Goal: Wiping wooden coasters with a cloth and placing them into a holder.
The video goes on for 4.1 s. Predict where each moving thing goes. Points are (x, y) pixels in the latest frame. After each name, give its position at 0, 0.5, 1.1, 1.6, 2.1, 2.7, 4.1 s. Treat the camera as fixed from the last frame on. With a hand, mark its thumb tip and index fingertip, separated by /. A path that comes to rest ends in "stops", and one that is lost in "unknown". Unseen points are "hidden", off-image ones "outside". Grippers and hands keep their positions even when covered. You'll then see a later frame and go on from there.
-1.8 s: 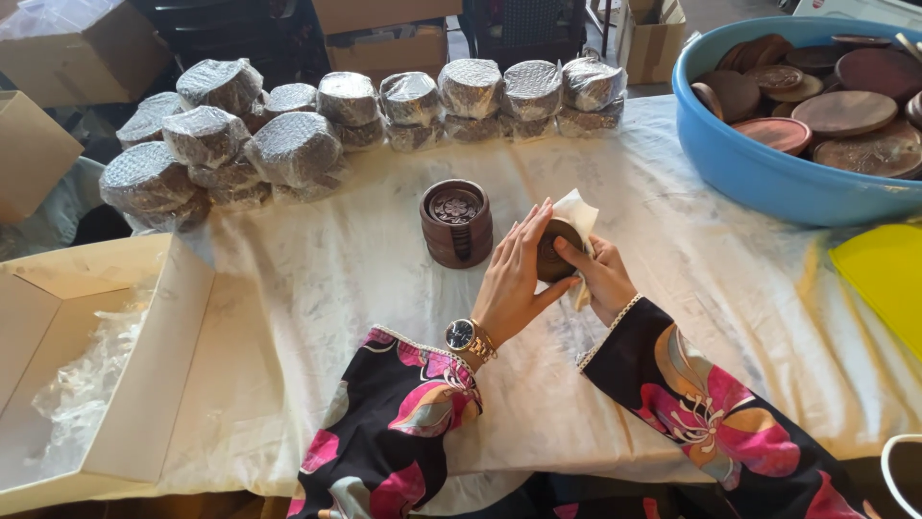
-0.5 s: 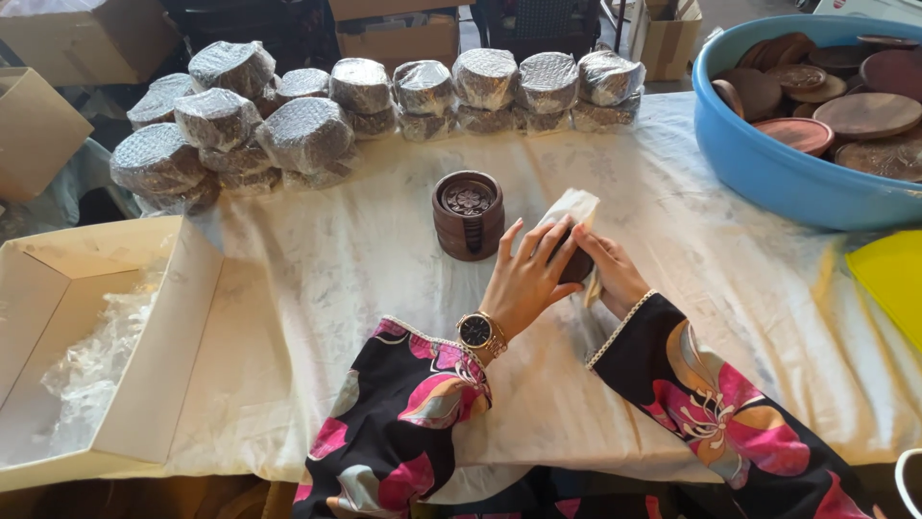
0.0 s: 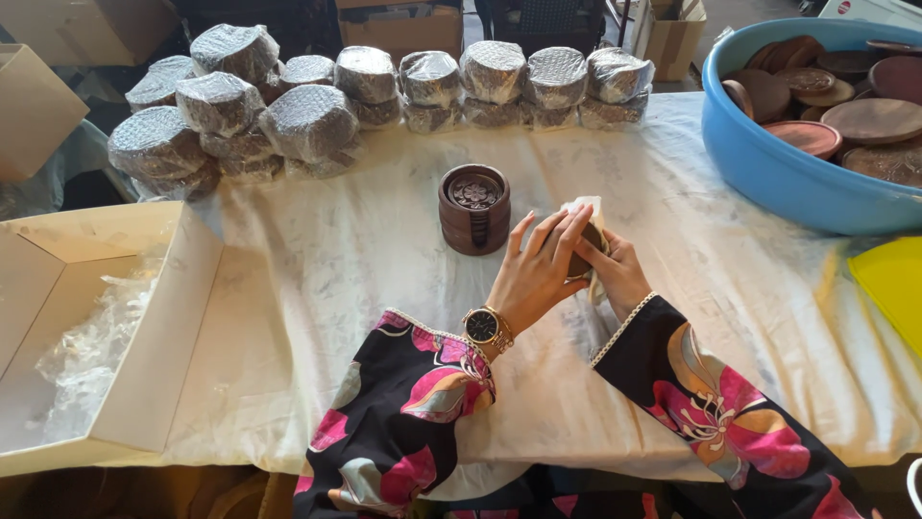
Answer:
round dark wooden lid: (578, 245) (580, 247) (565, 234) (573, 232) (496, 183) (479, 189) (556, 211)
wooden holder with coasters: (474, 212) (474, 212) (474, 212) (474, 212) (474, 212) (485, 221) (551, 239)
stained white wiping cloth: (588, 216) (584, 289) (590, 249) (597, 274) (567, 261) (594, 255) (714, 212)
left hand: (585, 283)/(583, 208) (607, 296)/(570, 195) (594, 271)/(555, 189) (586, 265)/(564, 197) (529, 211)/(472, 164) (510, 222)/(435, 170) (555, 281)/(521, 193)
right hand: (577, 239)/(569, 230) (597, 225)/(565, 236) (612, 216)/(572, 220) (581, 234)/(572, 229) (594, 227)/(570, 240) (620, 218)/(607, 222) (566, 273)/(581, 210)

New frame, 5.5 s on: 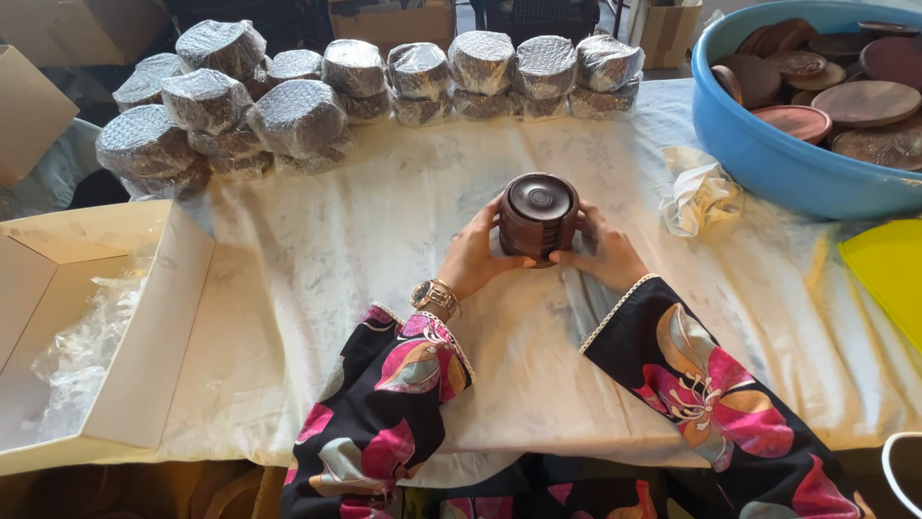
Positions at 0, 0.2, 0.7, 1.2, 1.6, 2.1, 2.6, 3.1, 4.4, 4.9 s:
left hand: (532, 265)/(507, 189) (544, 273)/(498, 171) (542, 266)/(510, 180) (536, 262)/(496, 179) (535, 269)/(495, 186) (535, 271)/(501, 189) (538, 257)/(521, 198) (541, 253)/(515, 185) (560, 232)/(554, 201) unknown
right hand: (554, 257)/(570, 196) (550, 268)/(570, 200) (547, 253)/(562, 192) (551, 253)/(578, 182) (548, 265)/(571, 202) (552, 263)/(574, 197) (550, 251)/(557, 200) (558, 249)/(585, 185) outside outside

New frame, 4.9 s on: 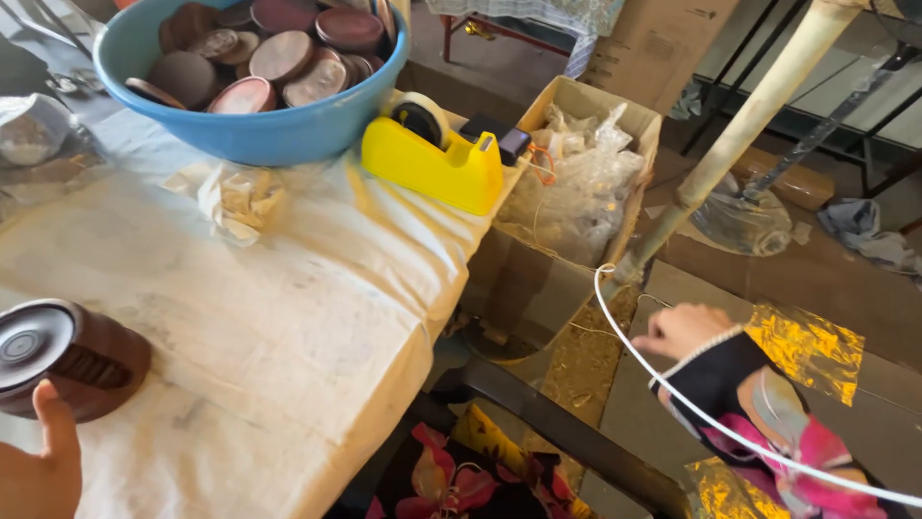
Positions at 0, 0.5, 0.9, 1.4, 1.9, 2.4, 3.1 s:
piece of clear bubble wrap: (583, 185) (583, 185) (583, 185) (584, 161) (577, 172) (574, 219) (650, 137)
right hand: (635, 350)/(658, 348) (609, 197)/(615, 192) (578, 202)/(592, 155) (615, 146)/(626, 125) (612, 173)/(627, 126) (585, 208)/(601, 194) (689, 112)/(692, 108)

